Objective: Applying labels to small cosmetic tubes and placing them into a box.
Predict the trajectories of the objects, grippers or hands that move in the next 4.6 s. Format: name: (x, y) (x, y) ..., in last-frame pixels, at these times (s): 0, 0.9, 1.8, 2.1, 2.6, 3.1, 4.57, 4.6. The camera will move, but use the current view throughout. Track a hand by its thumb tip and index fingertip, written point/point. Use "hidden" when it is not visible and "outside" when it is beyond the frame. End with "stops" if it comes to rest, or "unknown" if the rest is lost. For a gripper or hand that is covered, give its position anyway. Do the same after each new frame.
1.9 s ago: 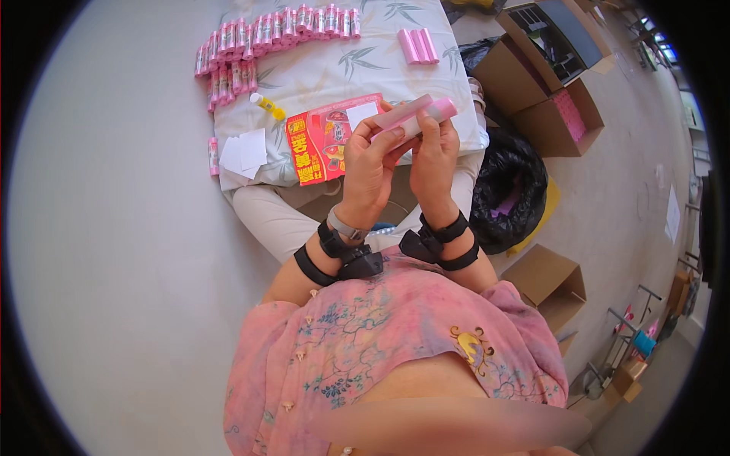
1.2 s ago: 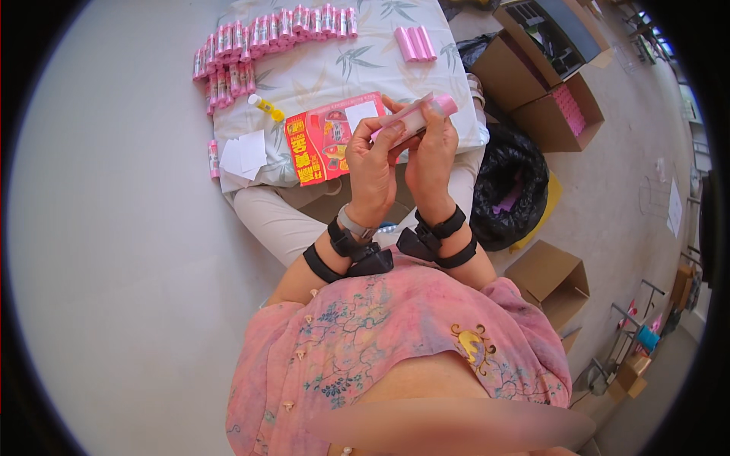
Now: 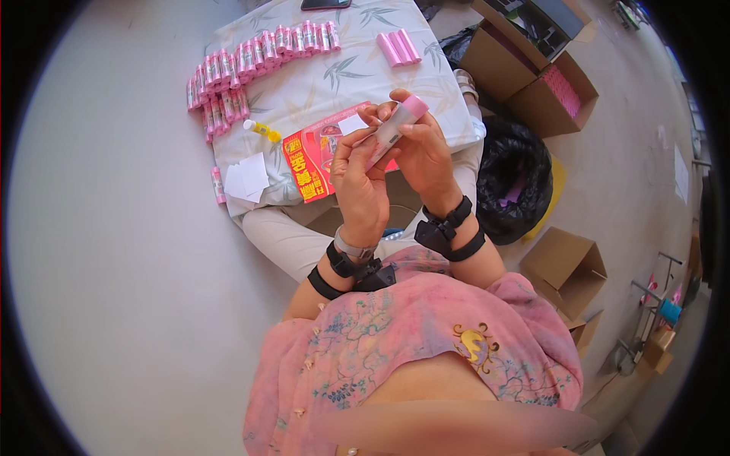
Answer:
left hand: (363, 140)/(366, 128) (366, 146)/(370, 138) (367, 152)/(371, 142) (376, 154)/(379, 142) (376, 156)/(386, 142) (386, 163)/(384, 142) (359, 163)/(364, 143) (359, 163)/(364, 143)
right hand: (408, 123)/(391, 95) (421, 114)/(395, 86) (399, 124)/(396, 83) (403, 126)/(398, 86) (406, 125)/(402, 85) (399, 119)/(398, 90) (373, 114)/(373, 92) (373, 114)/(372, 94)

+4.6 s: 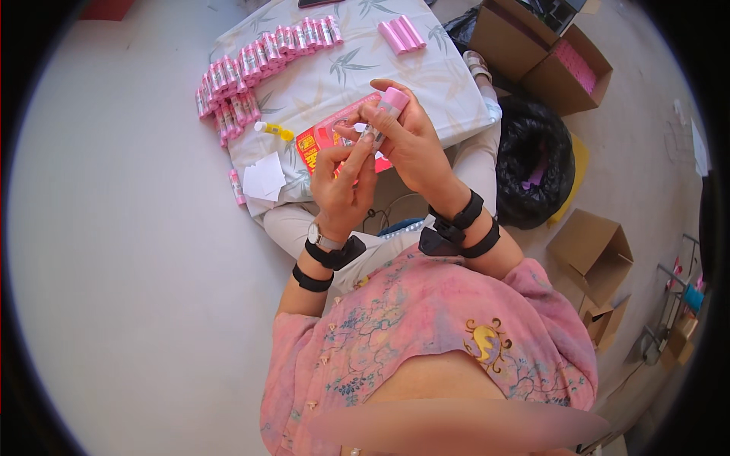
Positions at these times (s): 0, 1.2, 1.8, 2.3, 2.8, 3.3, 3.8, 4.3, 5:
pink tube with printed label: (380, 122) (388, 132) (377, 131) (356, 131) (358, 123) (353, 118) (355, 119) (349, 120) (372, 136)
left hand: (367, 157)/(369, 137) (380, 160)/(386, 136) (366, 162)/(351, 147) (338, 149)/(322, 131) (352, 115)/(323, 101) (334, 108)/(324, 92) (313, 113)/(323, 100) (311, 112)/(324, 100) (363, 152)/(364, 126)
right hand: (374, 106)/(373, 85) (396, 99)/(386, 110) (411, 94)/(371, 109) (398, 99)/(373, 111) (380, 119)/(371, 117) (388, 114)/(370, 110) (407, 104)/(378, 108) (375, 136)/(373, 100) (387, 144)/(376, 125)

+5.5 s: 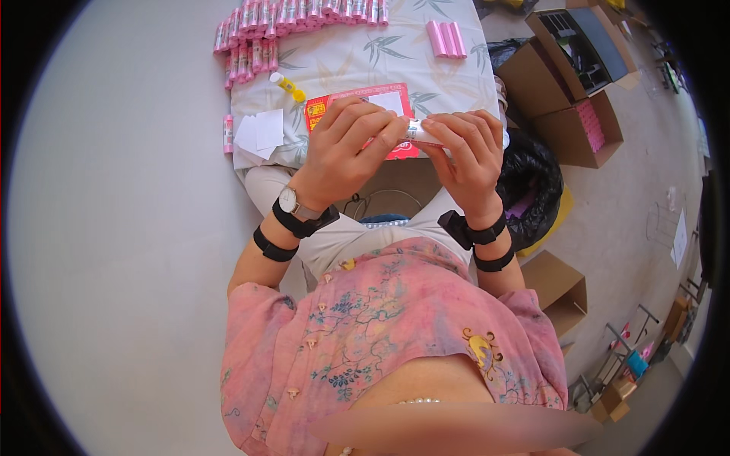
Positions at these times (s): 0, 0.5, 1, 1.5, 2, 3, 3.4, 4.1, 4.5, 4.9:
pink tube with printed label: (413, 130) (408, 131) (404, 122) (402, 85) (380, 53) (344, 8) (346, 11) (349, 6) (358, 6) hidden
left hand: (393, 138)/(404, 123) (394, 138)/(391, 122) (391, 131)/(367, 110) (401, 95)/(400, 84) (369, 54)/(382, 55) (344, 17)/(341, 12) (347, 19)/(325, 21) (351, 14)/(351, 24) (360, 19)/(360, 25) (430, 46)/(418, 40)
right hand: (425, 140)/(430, 125) (424, 146)/(440, 130) (417, 142)/(449, 130) (409, 114)/(429, 103) (417, 111)/(431, 93) (421, 114)/(429, 99) (424, 119)/(429, 105) (426, 123)/(430, 110) stops

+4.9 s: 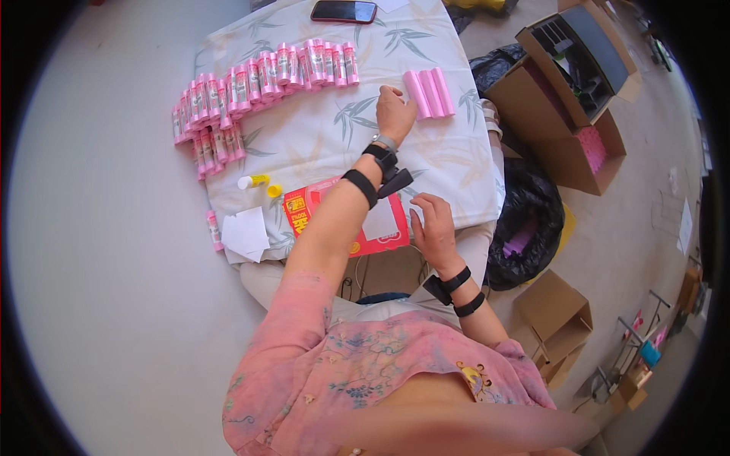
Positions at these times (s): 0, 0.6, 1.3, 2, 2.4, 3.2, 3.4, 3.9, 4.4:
pink tube: (417, 95) (406, 97) (347, 208) (386, 292) (385, 310) (380, 319) (374, 294) (377, 240) (370, 216)
left hand: (408, 99)/(393, 92) (414, 108)/(392, 106) (348, 214)/(344, 197) (382, 277)/(385, 259) (388, 287)/(386, 271) (400, 301)/(396, 293) (396, 284)/(387, 275) (373, 234)/(369, 230) (368, 217)/(360, 207)
right hand: (413, 214)/(414, 201) (422, 218)/(425, 204) (400, 219)/(403, 199) (392, 262)/(384, 230) (390, 271)/(381, 255) (405, 244)/(394, 239) (395, 228)/(382, 221) (392, 227)/(388, 222) (394, 209)/(384, 198)

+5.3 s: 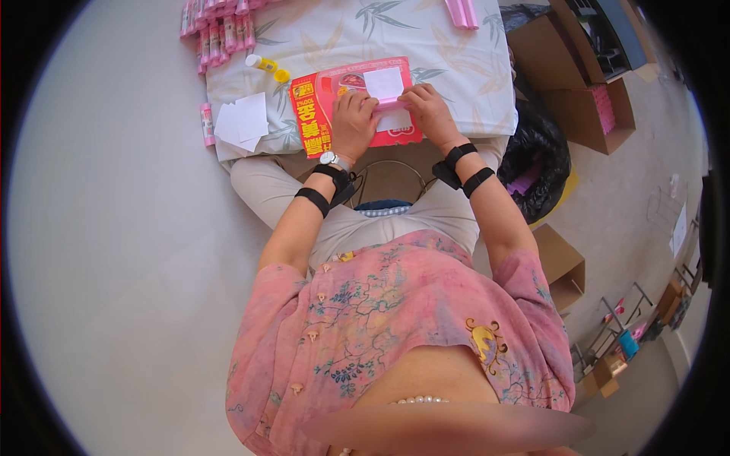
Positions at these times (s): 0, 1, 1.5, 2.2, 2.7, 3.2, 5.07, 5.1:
pink tube: (389, 104) (391, 103) (392, 102) (395, 101) (394, 102) (387, 100) (381, 44) (398, 43)
white paper label: (387, 95) (387, 95) (389, 89) (392, 91) (392, 94) (388, 91) (371, 39) (385, 40)
left hand: (379, 117)/(377, 104) (388, 118)/(385, 112) (387, 108)/(381, 103) (386, 101)/(378, 100) (386, 98)/(375, 96) (384, 97)/(374, 94) (373, 63)/(362, 33) (385, 67)/(383, 35)
right hand: (411, 107)/(404, 99) (413, 106)/(404, 98) (415, 108)/(405, 99) (414, 106)/(406, 89) (412, 102)/(405, 85) (404, 107)/(396, 96) (391, 71)/(384, 47) (399, 71)/(391, 44)

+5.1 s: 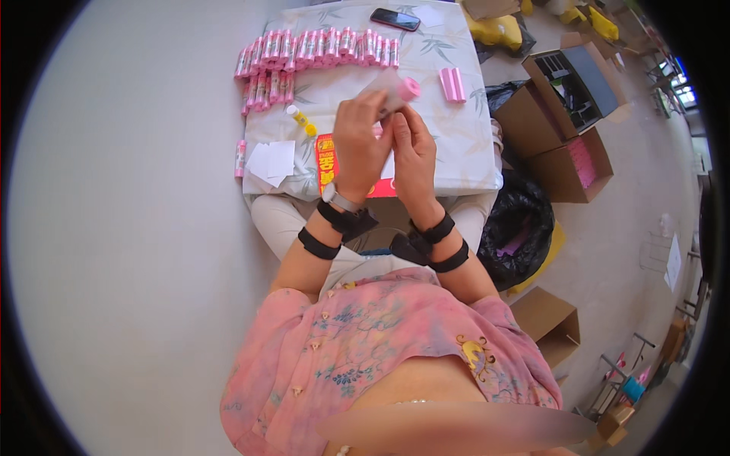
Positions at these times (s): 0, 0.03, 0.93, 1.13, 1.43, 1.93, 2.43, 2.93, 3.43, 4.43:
pink tube: (390, 101) (401, 99) (479, 126) stops
white paper label: (386, 88) (392, 86) (474, 108) (472, 110) (474, 111) (479, 110) stops
left hand: (384, 114)/(379, 92) (392, 116)/(392, 92) (470, 150)/(492, 120) (467, 149)/(489, 121) (468, 146)/(491, 119) (472, 143)/(495, 116) (476, 146)/(501, 122) (471, 140)/(492, 119) stops
right hand: (395, 120)/(392, 104) (401, 117)/(397, 101) (480, 140)/(483, 113) (481, 142)/(482, 114) (484, 140)/(486, 113) (485, 137)/(489, 109) (490, 138)/(493, 110) (489, 137)/(487, 113) stops

